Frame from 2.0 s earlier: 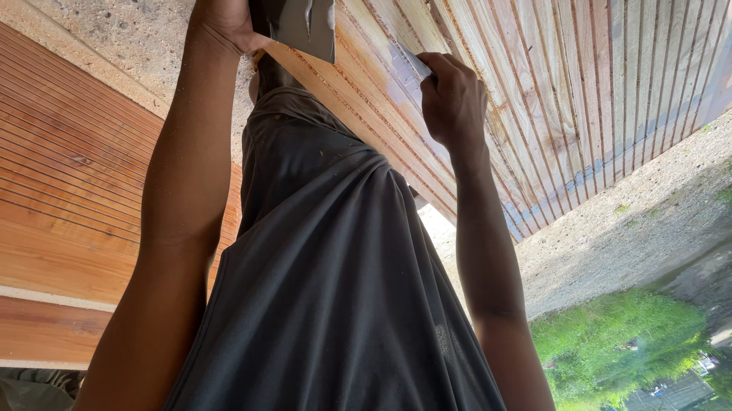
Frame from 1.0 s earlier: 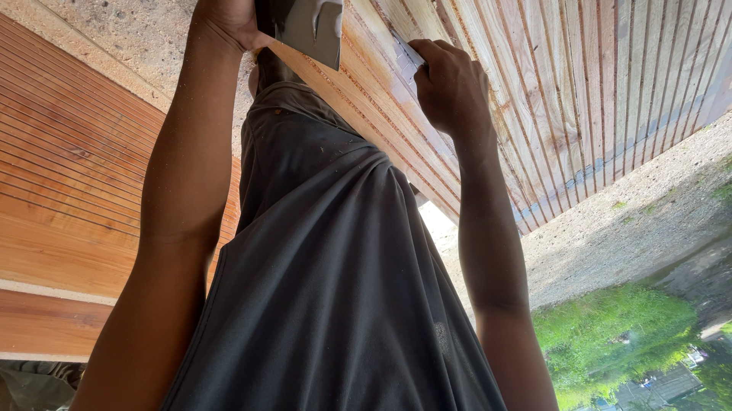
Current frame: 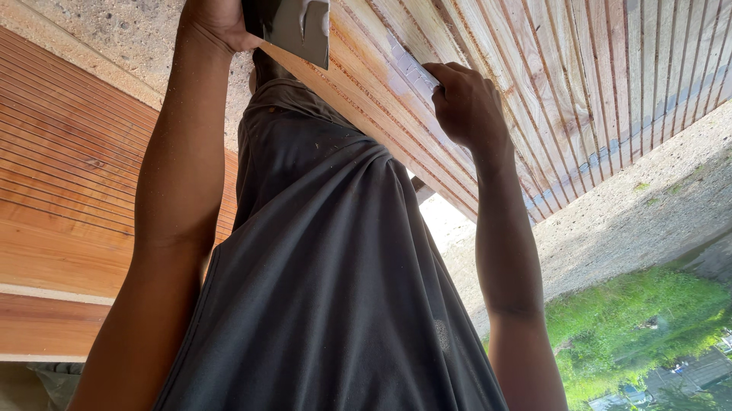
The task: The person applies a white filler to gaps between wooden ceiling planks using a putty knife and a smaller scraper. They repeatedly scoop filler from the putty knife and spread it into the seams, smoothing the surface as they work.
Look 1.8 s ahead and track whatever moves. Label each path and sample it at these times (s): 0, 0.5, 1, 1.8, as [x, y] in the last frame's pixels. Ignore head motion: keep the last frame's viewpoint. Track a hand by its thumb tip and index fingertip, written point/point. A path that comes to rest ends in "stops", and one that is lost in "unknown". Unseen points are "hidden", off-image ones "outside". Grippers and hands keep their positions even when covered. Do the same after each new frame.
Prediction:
small gray metal scraper: [432, 75] [442, 90] [449, 102] [458, 118]
right hand: [438, 86]/[422, 70] [449, 98]/[433, 83] [459, 112]/[444, 98] [472, 128]/[456, 115]

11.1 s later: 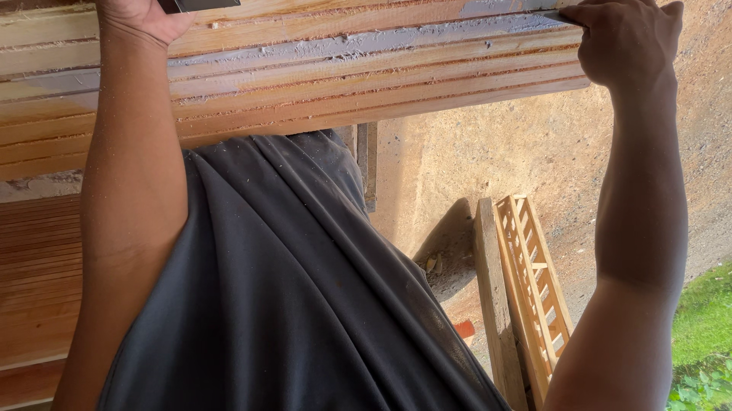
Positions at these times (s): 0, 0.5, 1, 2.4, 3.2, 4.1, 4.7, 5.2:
wide dark putty knife: hidden hidden [165, 4] [139, 90] [133, 93] [246, 208] [148, 134] outside
small gray metal scraper: [563, 17] [576, 16] [686, 4] [388, 66] [320, 72] [362, 189] [225, 188] outside
right hand: [599, 18]/[570, 18] [614, 19]/[585, 19] [697, 40]/[679, 13] [406, 72]/[384, 62] [344, 70]/[322, 70] [331, 154]/[382, 135] [196, 164]/[231, 151] outside

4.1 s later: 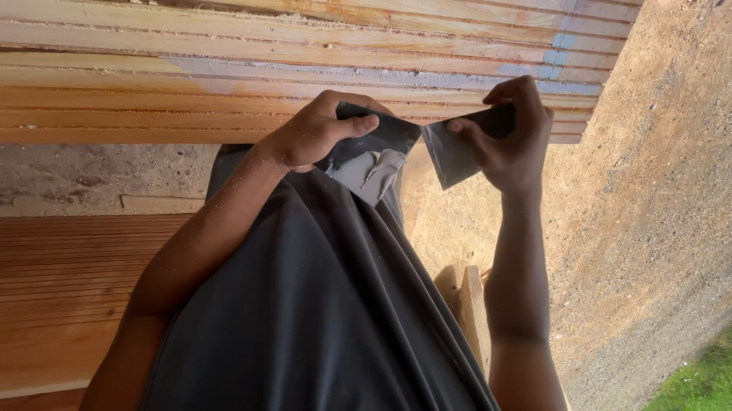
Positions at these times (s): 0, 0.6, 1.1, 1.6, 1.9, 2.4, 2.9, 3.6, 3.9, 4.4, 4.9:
wide dark putty knife: [368, 152] [287, 96] [29, 210] outside outside outside outside outside outside outside outside
small gray metal scraper: [460, 148] [328, 153] [7, 265] outside outside outside outside outside outside outside outside
left hand: [381, 120]/[394, 116] [263, 82]/[275, 75] outside/[7, 171] outside outside unknown
right hand: [440, 119]/[485, 103] [314, 127]/[345, 121] [42, 301]/[10, 307] outside outside outside outside outside outside outside outside

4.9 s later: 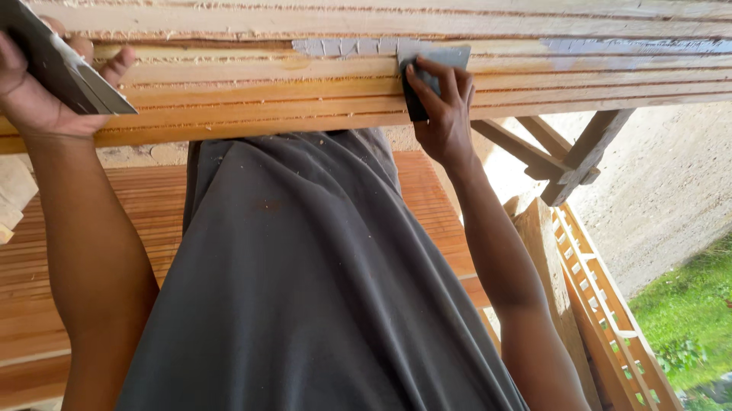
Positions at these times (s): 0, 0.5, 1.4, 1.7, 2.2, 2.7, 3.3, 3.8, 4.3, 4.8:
wide dark putty knife: [65, 64] [67, 63] [68, 72] [55, 66] [45, 63] [50, 58] [52, 69] [53, 62] [57, 61] [62, 62]
small gray metal scraper: [430, 75] [467, 85] [378, 89] [447, 72] [465, 69] [474, 69] [491, 65] [491, 56] [490, 50] [519, 49]
left hand: [2, 60]/[43, 67] [3, 46]/[44, 56] [11, 49]/[53, 64] outside/[36, 64] outside/[27, 56] outside/[20, 51] outside/[25, 62] outside/[35, 49] outside/[38, 58] [1, 46]/[41, 57]
right hand: [412, 98]/[408, 72] [475, 90]/[463, 57] [385, 110]/[353, 77] [431, 81]/[429, 59] [443, 82]/[443, 54] [456, 85]/[453, 60] [471, 82]/[472, 56] [503, 48]/[484, 40] [507, 41]/[484, 40] [539, 46]/[516, 45]

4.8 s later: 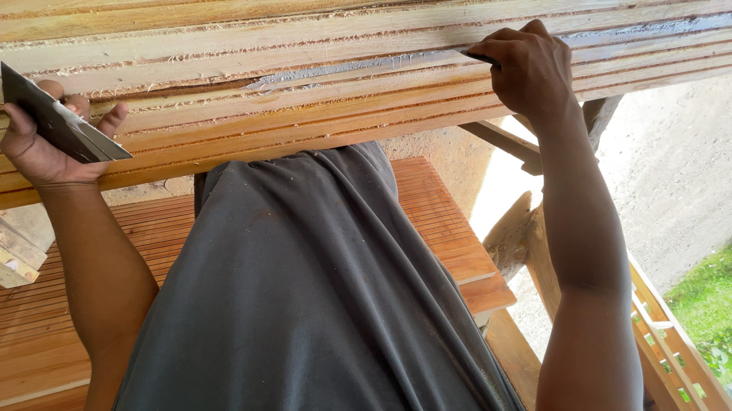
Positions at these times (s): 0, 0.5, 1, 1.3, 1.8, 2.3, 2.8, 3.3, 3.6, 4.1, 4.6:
wide dark putty knife: [62, 120] [98, 97] [215, 123] [86, 132] [45, 147] [31, 158] [123, 176] [69, 210] [54, 225] [94, 185] [9, 85]
small gray metal scraper: [478, 56] [509, 63] [333, 126] [337, 95] [313, 99] [263, 109] [146, 235] [216, 198] [176, 193] [152, 163] [129, 192]
left hand: [9, 114]/[44, 118] [24, 85]/[60, 61] [151, 111]/[180, 65] [26, 118]/[41, 84] outside outside [74, 155]/[99, 140] [48, 196]/[85, 174] [39, 202]/[72, 184] [66, 146]/[94, 144] outside
right hand: [497, 51]/[475, 52] [515, 78]/[500, 51] [343, 126]/[324, 118] [358, 96]/[337, 94] [332, 98]/[306, 93] [278, 107]/[254, 103] [160, 273]/[138, 250] [233, 188]/[226, 144] [147, 164]/[162, 141] [125, 130]/[169, 140] [125, 180]/[151, 174]

